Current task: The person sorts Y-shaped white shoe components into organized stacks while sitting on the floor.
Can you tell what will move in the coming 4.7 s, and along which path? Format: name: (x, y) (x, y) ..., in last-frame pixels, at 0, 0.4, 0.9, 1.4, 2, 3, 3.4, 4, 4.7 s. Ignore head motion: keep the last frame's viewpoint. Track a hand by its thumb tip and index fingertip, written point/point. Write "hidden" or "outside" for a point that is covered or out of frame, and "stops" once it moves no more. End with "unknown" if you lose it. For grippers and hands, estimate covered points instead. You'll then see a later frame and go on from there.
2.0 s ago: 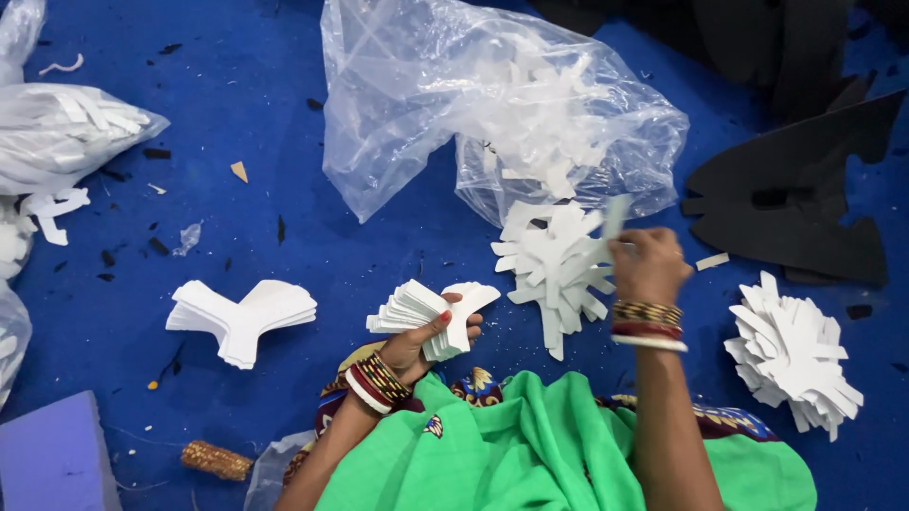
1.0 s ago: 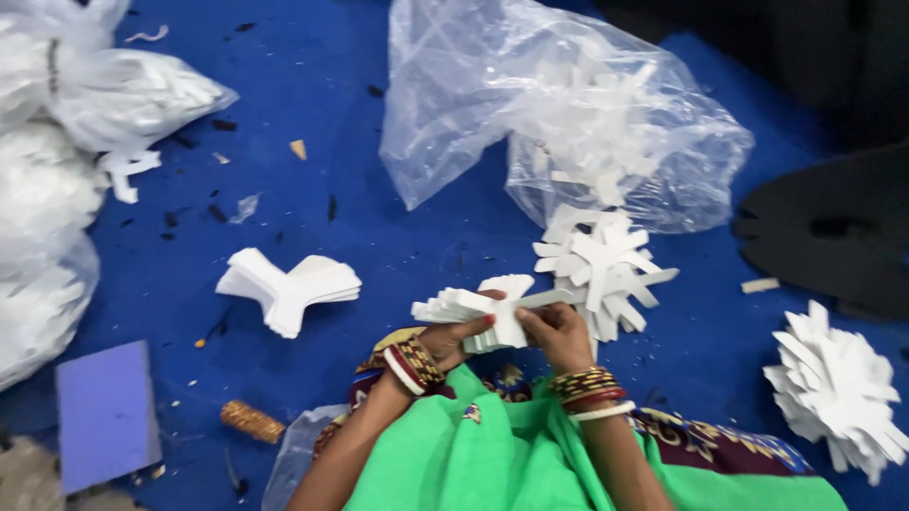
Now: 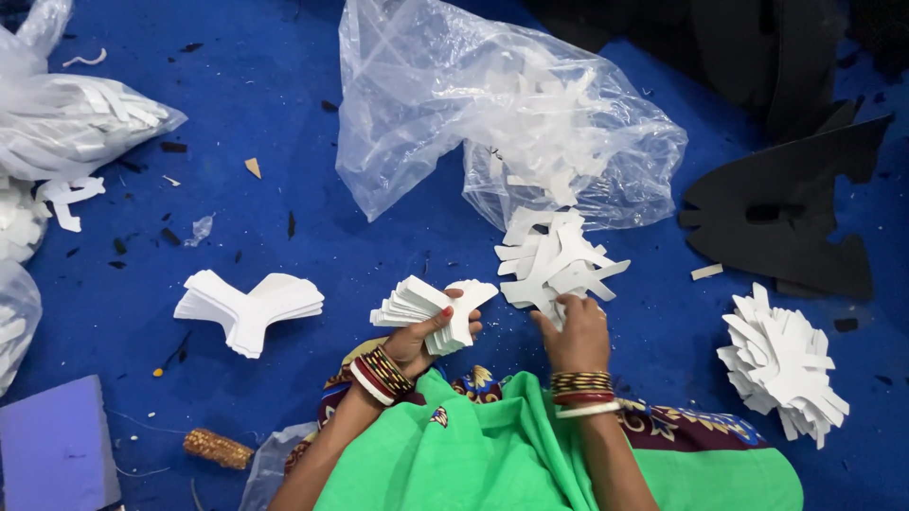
white Y-shaped piece: (547, 291) (593, 305) (786, 352) (787, 373) (787, 373) (787, 373) hidden hidden hidden
white Y-shaped piece: hidden hidden hidden (562, 248) (538, 256) (570, 318) (749, 339) (775, 368) (775, 368)
white Y-shaped piece: hidden hidden hidden hidden hidden hidden (559, 283) (558, 286) (604, 281)
right hand: (536, 314)/(557, 304) (613, 329)/(628, 316) (779, 371)/(802, 354) (554, 265)/(584, 246) (524, 281)/(550, 272) (601, 351)/(601, 328) (777, 382)/(775, 354) (570, 305)/(571, 289) (610, 283)/(613, 273)

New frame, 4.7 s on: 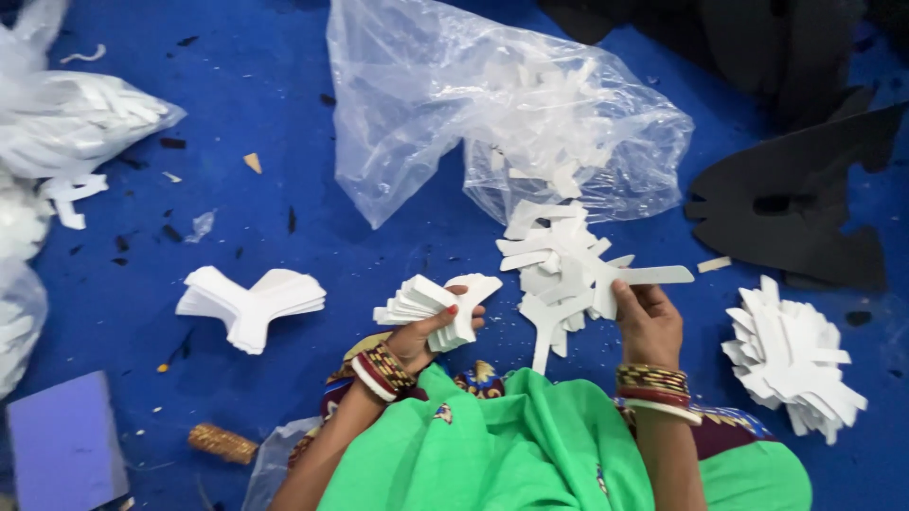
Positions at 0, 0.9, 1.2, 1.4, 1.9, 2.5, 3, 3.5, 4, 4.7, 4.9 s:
white Y-shaped piece: (614, 280) (467, 293) hidden hidden hidden hidden hidden hidden hidden hidden hidden
white Y-shaped piece: (547, 315) (547, 315) (547, 315) (546, 315) (605, 317) (798, 360) (798, 360) (798, 360) (798, 360) hidden hidden
white Y-shaped piece: hidden hidden hidden hidden (572, 286) (572, 286) (561, 288) (558, 294) (552, 315) (804, 365) (804, 365)
right hand: (620, 282)/(623, 271) (503, 314)/(508, 310) (590, 322)/(609, 317) (532, 342)/(562, 342) (625, 340)/(626, 331) (838, 348)/(879, 347) (546, 301)/(553, 274) (571, 304)/(577, 288) (572, 324)/(565, 304) (668, 315)/(665, 303) (585, 290)/(598, 292)

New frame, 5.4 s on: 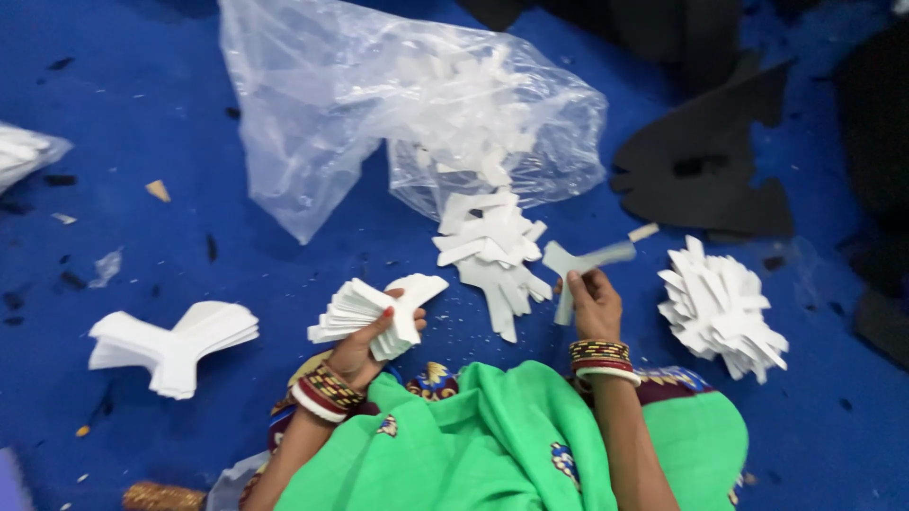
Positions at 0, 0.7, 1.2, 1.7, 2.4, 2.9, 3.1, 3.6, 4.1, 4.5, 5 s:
white Y-shaped piece: (571, 267) (735, 325) (729, 315) (729, 315) (729, 315) hidden hidden hidden hidden hidden hidden
white Y-shaped piece: (493, 282) (493, 282) (495, 282) (508, 277) (526, 297) (536, 299) (603, 301) (404, 307) hidden hidden hidden
white Y-shaped piece: hidden hidden hidden hidden hidden hidden hidden (506, 250) (510, 261) (515, 259) (528, 237)
right hand: (571, 273)/(568, 276) (769, 319)/(778, 307) (502, 303)/(507, 291) (474, 286)/(473, 257) (542, 337)/(529, 320) (557, 312)/(553, 303) (619, 313)/(613, 298) (417, 315)/(396, 296) (518, 291)/(524, 261) (522, 264)/(524, 252) (537, 251)/(540, 246)

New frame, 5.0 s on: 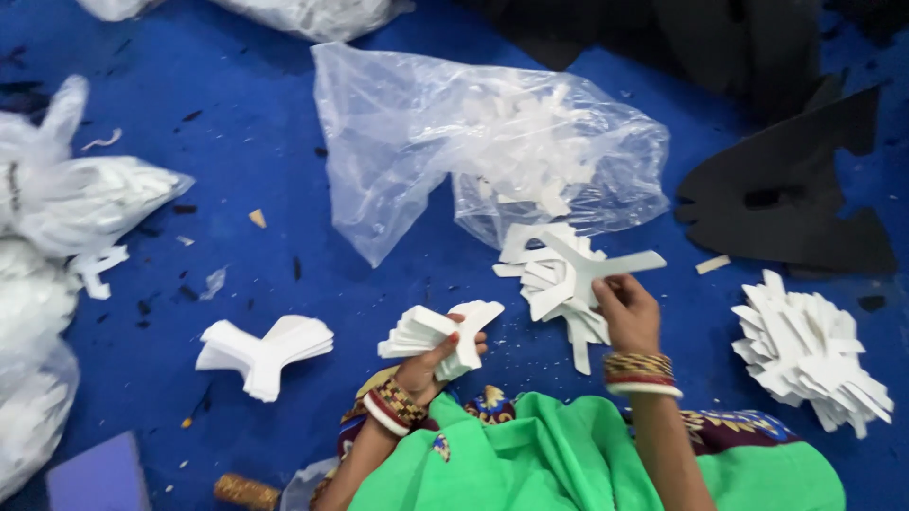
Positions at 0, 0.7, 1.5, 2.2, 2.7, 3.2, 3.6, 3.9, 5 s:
white Y-shaped piece: (588, 268) (470, 332) hidden hidden hidden hidden hidden hidden hidden
stained white Y-shaped piece: hidden (566, 283) (591, 278) (579, 321) (580, 322) (591, 326) (582, 327) (583, 333) (875, 333)
right hand: (597, 282)/(600, 277) (486, 336)/(494, 321) (570, 286)/(579, 277) (613, 329)/(624, 313) (606, 333)/(615, 327) (626, 337)/(623, 324) (597, 344)/(603, 320) (605, 349)/(613, 332) (572, 310)/(579, 295)

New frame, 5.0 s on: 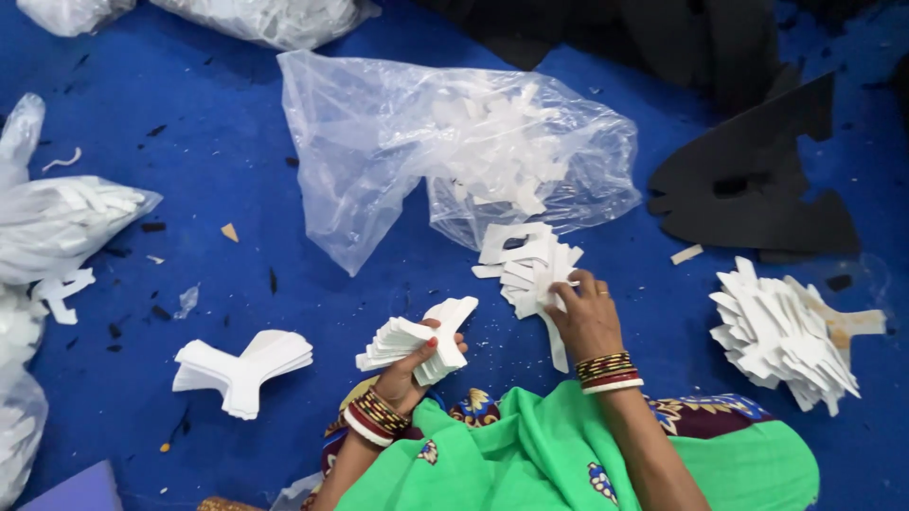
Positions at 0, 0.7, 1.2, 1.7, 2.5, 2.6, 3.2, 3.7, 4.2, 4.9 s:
white Y-shaped piece: (557, 284) (473, 336) (441, 338) hidden hidden hidden hidden hidden hidden hidden
white Y-shaped piece: hidden (557, 293) (557, 293) (550, 288) (620, 287) (604, 287) (721, 274) (785, 335) stops
white Y-shaped piece: hidden hidden hidden hidden (559, 333) (559, 333) (559, 333) (559, 333) (553, 339) (504, 331)
right hand: (548, 308)/(554, 293) (471, 327)/(454, 321) (428, 331)/(431, 319) (536, 302)/(551, 276) (613, 308)/(630, 274) (597, 306)/(606, 282) (719, 305)/(738, 293) (576, 324)/(581, 309) (559, 341)/(555, 332) (510, 323)/(511, 322)

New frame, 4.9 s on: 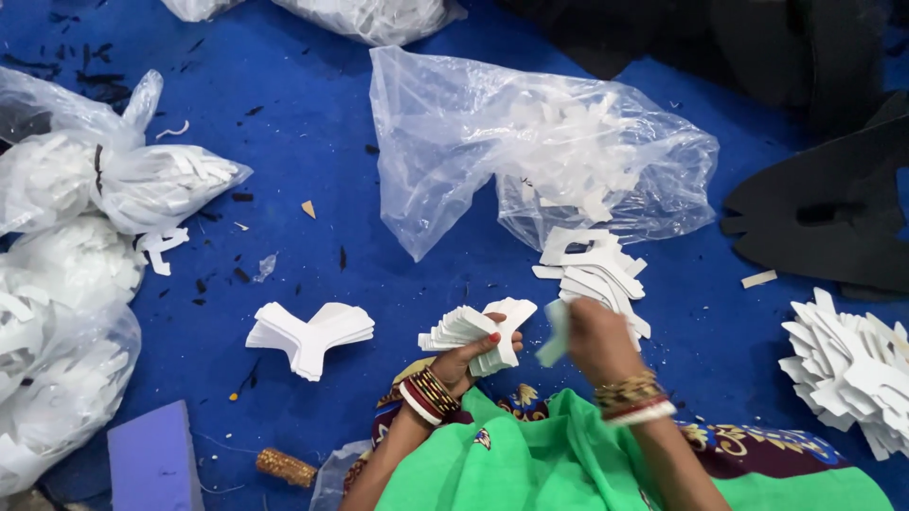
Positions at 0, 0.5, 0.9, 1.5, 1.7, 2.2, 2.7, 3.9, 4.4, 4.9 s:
white Y-shaped piece: (558, 329) (498, 320) hidden hidden hidden hidden hidden hidden hidden hidden
white Y-shaped piece: hidden (605, 259) (609, 261) (612, 287) (608, 287) (634, 328) (625, 329) (600, 328) (624, 314) (875, 369)
right hand: (566, 322)/(567, 321) (502, 309)/(499, 297) (590, 305)/(615, 277) (613, 300)/(607, 278) (602, 305)/(600, 286) (643, 317)/(656, 318) (651, 320)/(645, 303) (619, 321)/(617, 308) (649, 319)/(649, 303) (858, 367)/outside

